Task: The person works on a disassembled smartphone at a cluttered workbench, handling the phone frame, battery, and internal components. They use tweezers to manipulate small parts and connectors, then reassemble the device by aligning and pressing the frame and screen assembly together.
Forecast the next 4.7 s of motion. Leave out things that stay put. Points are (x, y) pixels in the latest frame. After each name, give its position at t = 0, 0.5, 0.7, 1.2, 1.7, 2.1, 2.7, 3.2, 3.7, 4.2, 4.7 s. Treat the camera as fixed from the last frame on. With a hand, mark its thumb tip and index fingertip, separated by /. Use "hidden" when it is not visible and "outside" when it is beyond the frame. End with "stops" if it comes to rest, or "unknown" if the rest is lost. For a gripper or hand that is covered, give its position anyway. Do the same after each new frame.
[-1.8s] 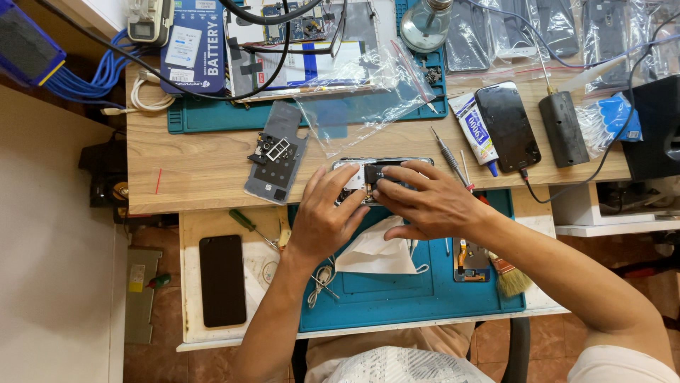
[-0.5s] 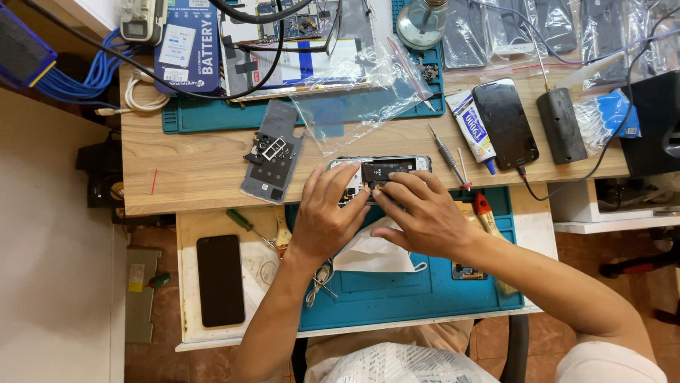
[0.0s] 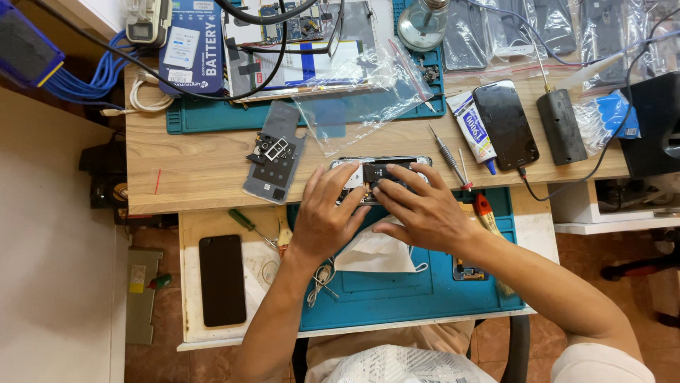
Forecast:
left hand: (371, 209)/(367, 194) (370, 209)/(363, 195) (371, 209)/(366, 197) (372, 205)/(370, 199) (375, 214)/(370, 190) (369, 215)/(356, 166) (368, 215)/(356, 166) (368, 213)/(352, 164) stops
right hand: (371, 231)/(376, 199) (374, 236)/(378, 200) (374, 236)/(378, 200) (373, 235)/(377, 200) (371, 237)/(377, 201) (367, 236)/(375, 203) (375, 243)/(375, 198) (400, 214)/(391, 159) (401, 215)/(393, 154) (402, 214)/(398, 140) (414, 214)/(409, 143)

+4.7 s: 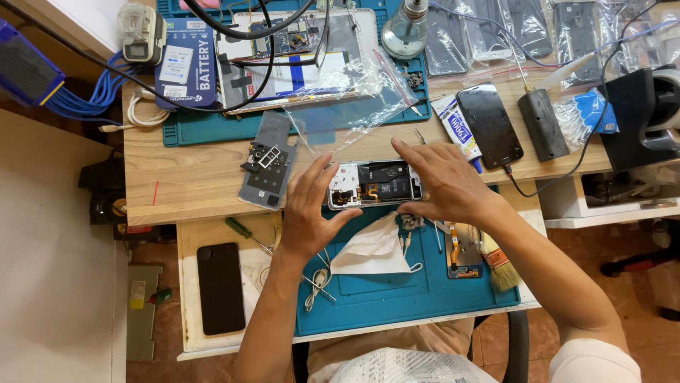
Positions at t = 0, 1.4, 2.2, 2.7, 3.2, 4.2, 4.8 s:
left hand: (361, 216)/(339, 170) (363, 212)/(340, 168) (362, 210)/(338, 167) (361, 211)/(339, 169) (360, 209)/(340, 171) (358, 211)/(347, 184) (350, 210)/(345, 185)
right hand: (404, 215)/(395, 146) (405, 212)/(401, 148) (402, 210)/(396, 151) (402, 210)/(394, 157) (400, 208)/(392, 171) (400, 207)/(383, 199) (405, 206)/(389, 192)

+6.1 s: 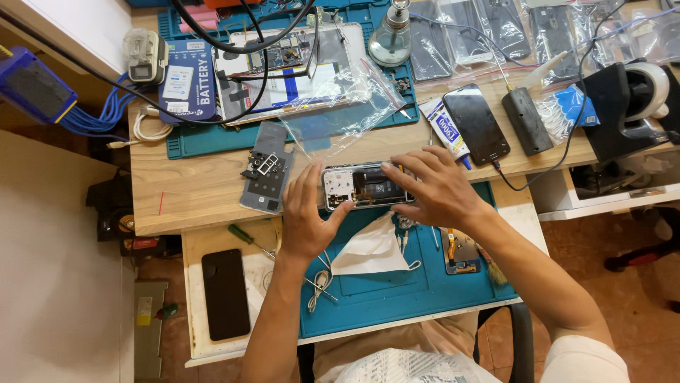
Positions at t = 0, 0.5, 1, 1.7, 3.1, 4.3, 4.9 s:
left hand: (355, 209)/(322, 167) (342, 199)/(336, 181) (342, 205)/(339, 196) (342, 204)/(341, 195) (339, 203)/(336, 188) (335, 199)/(326, 175) (332, 198)/(332, 183)
right hand: (394, 210)/(382, 175) (392, 217)/(391, 182) (384, 175)/(369, 179) (376, 171)/(357, 179) (400, 225)/(384, 196) (398, 208)/(383, 150) (395, 211)/(375, 175)

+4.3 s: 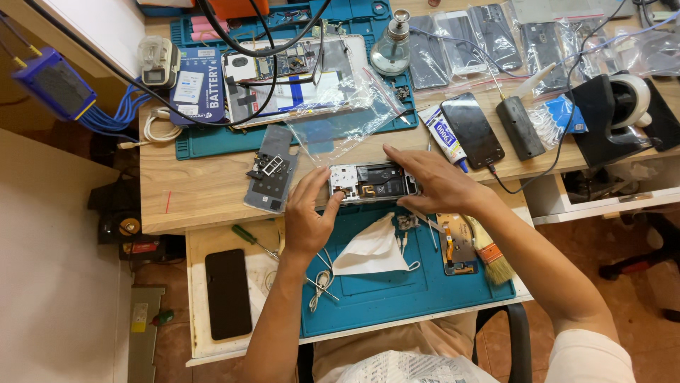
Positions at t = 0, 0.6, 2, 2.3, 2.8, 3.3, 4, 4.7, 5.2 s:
disassembled smartphone with white frame: (373, 182) (371, 183) (379, 203) (386, 218) (405, 242) (396, 263) (397, 277) (407, 280) (400, 277)
left hand: (340, 197)/(332, 175) (336, 197)/(336, 183) (331, 197)/(341, 195) (341, 203)/(353, 196) (366, 221)/(380, 214) (345, 255)/(383, 222) (363, 247)/(370, 236) (363, 257)/(381, 241) (364, 254)/(362, 232)
right hand: (400, 208)/(386, 152) (397, 212)/(377, 176) (405, 223)/(392, 208) (409, 242)/(400, 229) (440, 249)/(447, 209) (434, 275)/(421, 264) (398, 333)/(431, 288) (414, 323)/(440, 290) (441, 309)/(443, 277)

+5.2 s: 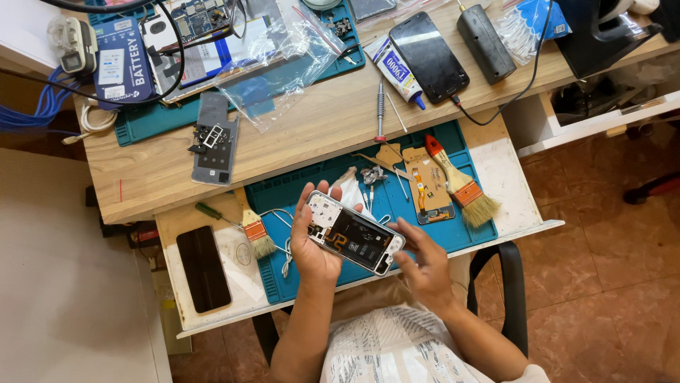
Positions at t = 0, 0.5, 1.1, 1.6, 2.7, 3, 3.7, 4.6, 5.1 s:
disassembled smartphone with white frame: (354, 233) (347, 226) (353, 230) (361, 241) (373, 260) (354, 232) (359, 233) stops
left hand: (310, 214)/(311, 191) (302, 210)/(301, 186) (315, 210)/(318, 186) (339, 217)/(347, 199) (366, 221)/(362, 223) (331, 190)/(332, 197) (332, 194)/(333, 195) (338, 200)/(336, 199) (342, 202)/(339, 201)
right hand: (397, 260)/(400, 226) (393, 240)/(387, 229) (394, 239)/(384, 248) (384, 239)/(387, 252) (382, 215)/(386, 233) (376, 268)/(365, 235) (376, 253)/(375, 232) (379, 240)/(377, 232) (381, 239)/(374, 227)

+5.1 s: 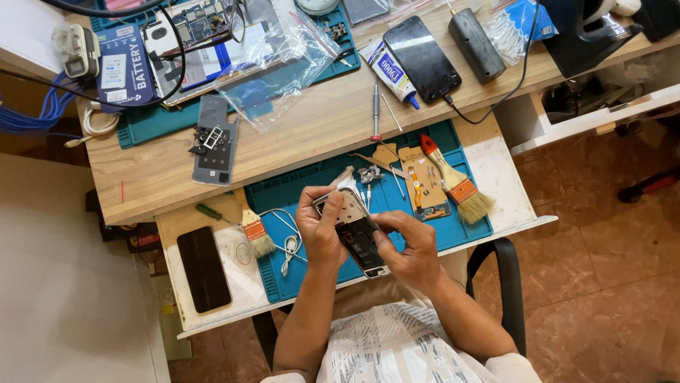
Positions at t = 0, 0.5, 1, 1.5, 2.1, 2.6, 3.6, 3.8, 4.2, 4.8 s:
disassembled smartphone with white frame: (356, 233) (367, 237) (380, 238) (379, 241) (383, 231) (388, 216) (391, 211) (384, 216) (381, 217) (359, 197)
left hand: (339, 198)/(336, 198) (366, 208)/(356, 206) (360, 207)/(371, 215) (364, 203)/(379, 210) (368, 206)/(379, 223) (370, 211)/(384, 224) (368, 218)/(379, 232) (362, 202)/(378, 212) (353, 187)/(372, 206) (342, 178)/(360, 186)
right hand: (377, 234)/(370, 222) (383, 218)/(376, 209) (400, 196)/(396, 211) (388, 202)/(387, 216) (398, 185)/(396, 203) (409, 171)/(406, 189) (411, 162)/(408, 182) (401, 169)/(399, 186) (393, 169)/(391, 184) (391, 164)/(379, 178)

